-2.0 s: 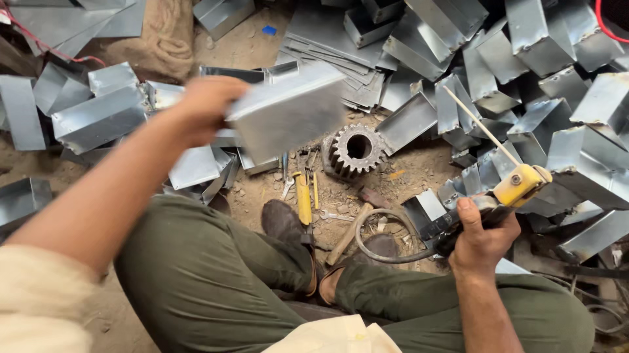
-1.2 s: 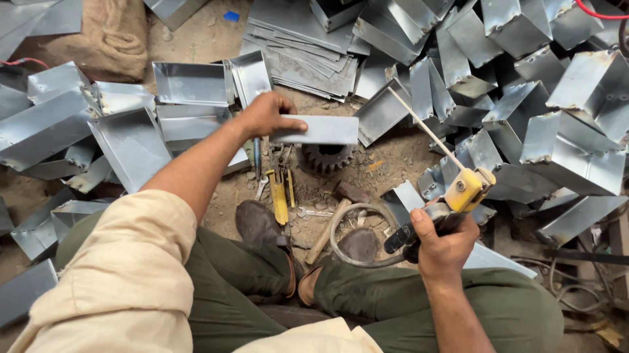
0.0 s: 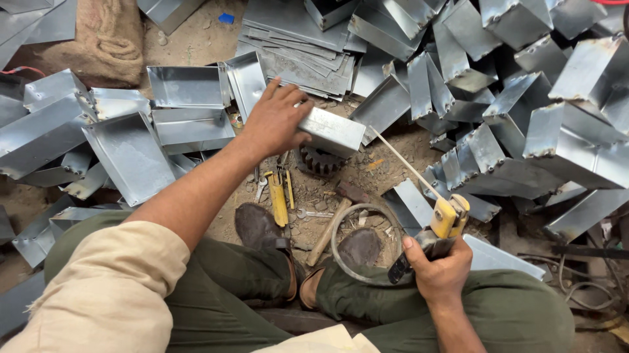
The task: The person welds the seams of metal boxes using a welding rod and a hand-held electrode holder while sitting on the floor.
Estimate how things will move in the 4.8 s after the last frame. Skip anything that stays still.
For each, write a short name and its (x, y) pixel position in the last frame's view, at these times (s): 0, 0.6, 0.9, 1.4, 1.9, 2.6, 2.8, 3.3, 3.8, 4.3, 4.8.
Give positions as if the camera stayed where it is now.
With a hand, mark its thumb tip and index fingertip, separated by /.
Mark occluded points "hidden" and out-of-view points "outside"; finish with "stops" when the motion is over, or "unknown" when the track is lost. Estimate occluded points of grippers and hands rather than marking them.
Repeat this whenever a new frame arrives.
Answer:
yellow electrode holder with welding rod: (443, 227) (442, 223) (440, 222) (443, 226) (440, 224) (439, 223) (462, 229) (448, 238) (441, 233) (438, 233) (446, 244)
right hand: (407, 239)/(420, 241) (407, 234)/(420, 236) (404, 235)/(419, 237) (407, 238)/(422, 240) (405, 238)/(420, 237) (403, 237)/(421, 245) (423, 240)/(436, 233) (410, 251)/(424, 258) (404, 248)/(419, 247) (403, 249)/(416, 251) (411, 258)/(426, 255)

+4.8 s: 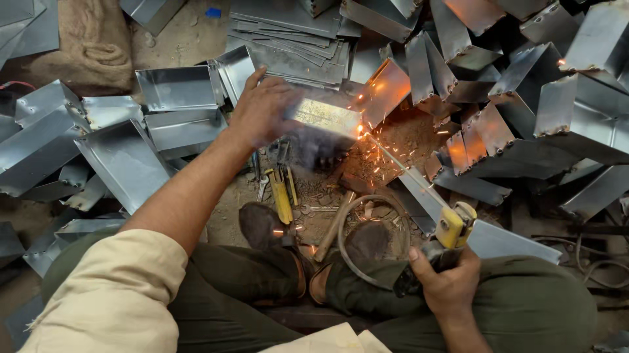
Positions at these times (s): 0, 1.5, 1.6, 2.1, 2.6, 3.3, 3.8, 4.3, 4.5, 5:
open sheet-metal box: (319, 119) (318, 120) (320, 121) (316, 137) (318, 146) (308, 138) (308, 134) (304, 128) (310, 132) (309, 133)
yellow electrode holder with welding rod: (449, 234) (463, 235) (464, 234) (457, 236) (453, 235) (444, 249) (433, 251) (438, 253) (434, 252) (432, 251)
left hand: (303, 131)/(304, 90) (299, 132)/(304, 91) (299, 133)/(303, 95) (297, 160)/(301, 153) (307, 118)/(309, 121) (294, 157)/(299, 141) (287, 167)/(300, 140) (292, 167)/(307, 138) (291, 165)/(302, 137) (291, 165)/(301, 137)
right hand: (413, 251)/(429, 247) (426, 248)/(437, 243) (426, 247)/(437, 242) (420, 250)/(431, 244) (416, 248)/(430, 248) (410, 267)/(416, 264) (399, 267)/(414, 266) (408, 268)/(432, 248) (402, 267)/(416, 263) (399, 269)/(414, 262)

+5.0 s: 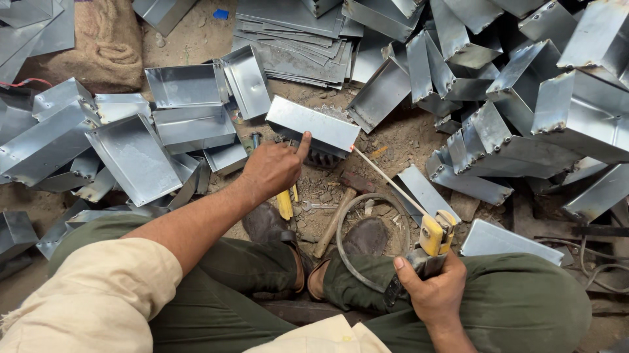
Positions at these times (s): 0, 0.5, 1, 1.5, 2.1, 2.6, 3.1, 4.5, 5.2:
open sheet-metal box: (313, 126) (312, 125) (312, 128) (312, 128) (312, 129) (311, 130) (307, 125) (293, 141) (317, 138)
yellow electrode holder with welding rod: (432, 243) (433, 241) (444, 232) (439, 229) (458, 225) (441, 221) (441, 222) (457, 229) (461, 227)
left hand: (294, 158)/(305, 130) (295, 164)/(307, 135) (294, 165)/(302, 134) (294, 162)/(304, 134) (296, 165)/(306, 136) (297, 165)/(305, 137) (301, 171)/(307, 150) (380, 274)/(372, 260) (300, 136)/(297, 138)
right hand: (400, 261)/(415, 255) (399, 262)/(414, 263) (408, 247)/(420, 244) (404, 246)/(417, 246) (422, 239)/(430, 236) (406, 236)/(417, 238) (405, 234)/(418, 238) (419, 239)/(433, 234) (421, 237)/(434, 233)

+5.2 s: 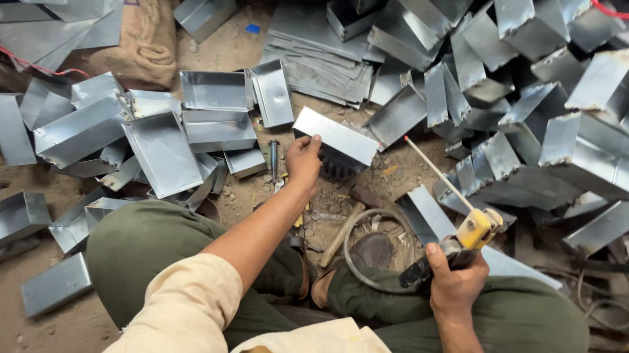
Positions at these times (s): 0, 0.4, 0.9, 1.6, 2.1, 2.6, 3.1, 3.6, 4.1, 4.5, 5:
open sheet-metal box: (335, 140) (340, 142) (336, 133) (346, 132) stops
yellow electrode holder with welding rod: (471, 238) (472, 241) (464, 240) (449, 232) (450, 232) (449, 233) (449, 233) (452, 234) (453, 236) (453, 236) (459, 240)
left hand: (318, 137)/(315, 139) (321, 121)/(325, 125) (351, 127)/(351, 126) (332, 148)/(351, 119) (401, 264)/(398, 238) (410, 290)/(408, 259) (410, 290)/(407, 261) (411, 292)/(414, 255) (410, 294)/(414, 254) (410, 293)/(414, 260) (411, 298)/(418, 256)
right hand: (431, 244)/(443, 243) (434, 248)/(446, 244) (426, 245)/(438, 245) (414, 242)/(428, 244) (413, 242)/(427, 244) (415, 242)/(428, 245) (414, 242)/(426, 244) (418, 245)/(428, 248) (417, 245)/(429, 248) (418, 247)/(432, 241) (426, 247)/(435, 247)

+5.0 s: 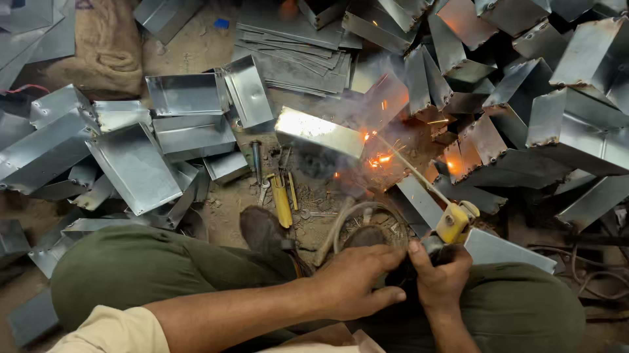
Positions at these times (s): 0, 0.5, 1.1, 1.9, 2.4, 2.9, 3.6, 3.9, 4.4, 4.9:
yellow electrode holder with welding rod: (448, 232) (444, 235) (444, 235) (450, 245) (445, 247) (445, 247) (454, 249) (455, 247) (459, 243) (455, 241)
left hand: (401, 300)/(405, 256) (400, 306)/(404, 261) (403, 307)/(403, 268) (403, 314)/(406, 275) (402, 313)/(395, 287) (401, 312)/(396, 286) (401, 317)/(404, 281) (397, 310)/(402, 278) (314, 156)/(330, 119) (328, 158)/(319, 145)
right hand: (415, 243)/(425, 241) (410, 250)/(418, 251) (410, 251)/(418, 251) (414, 259)/(424, 257) (411, 261)/(418, 262) (411, 264)/(421, 261) (418, 262)/(428, 258) (417, 260)/(428, 256) (421, 253)/(432, 248) (417, 252)/(430, 249)

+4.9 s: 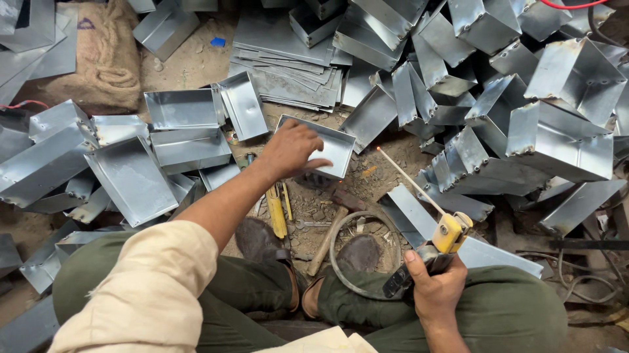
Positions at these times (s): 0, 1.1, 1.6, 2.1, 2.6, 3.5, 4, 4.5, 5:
yellow electrode holder with welding rod: (445, 241) (426, 234) (429, 235) (429, 236) (427, 235) (439, 219) (428, 223) (428, 224) (442, 214)
left hand: (322, 165)/(313, 153) (307, 165)/(306, 152) (305, 176)/(312, 149) (304, 178)/(313, 151) (303, 180)/(313, 152) (309, 178)/(316, 154) (384, 297)/(382, 262) (383, 297)/(389, 274) (387, 292)/(389, 261)
right hand: (409, 253)/(422, 250) (394, 251)/(404, 253) (397, 250)/(407, 250) (397, 252)/(408, 251) (395, 250)/(409, 249) (403, 233)/(412, 243) (395, 238)/(407, 238) (397, 240)/(409, 243) (408, 229)/(417, 232)

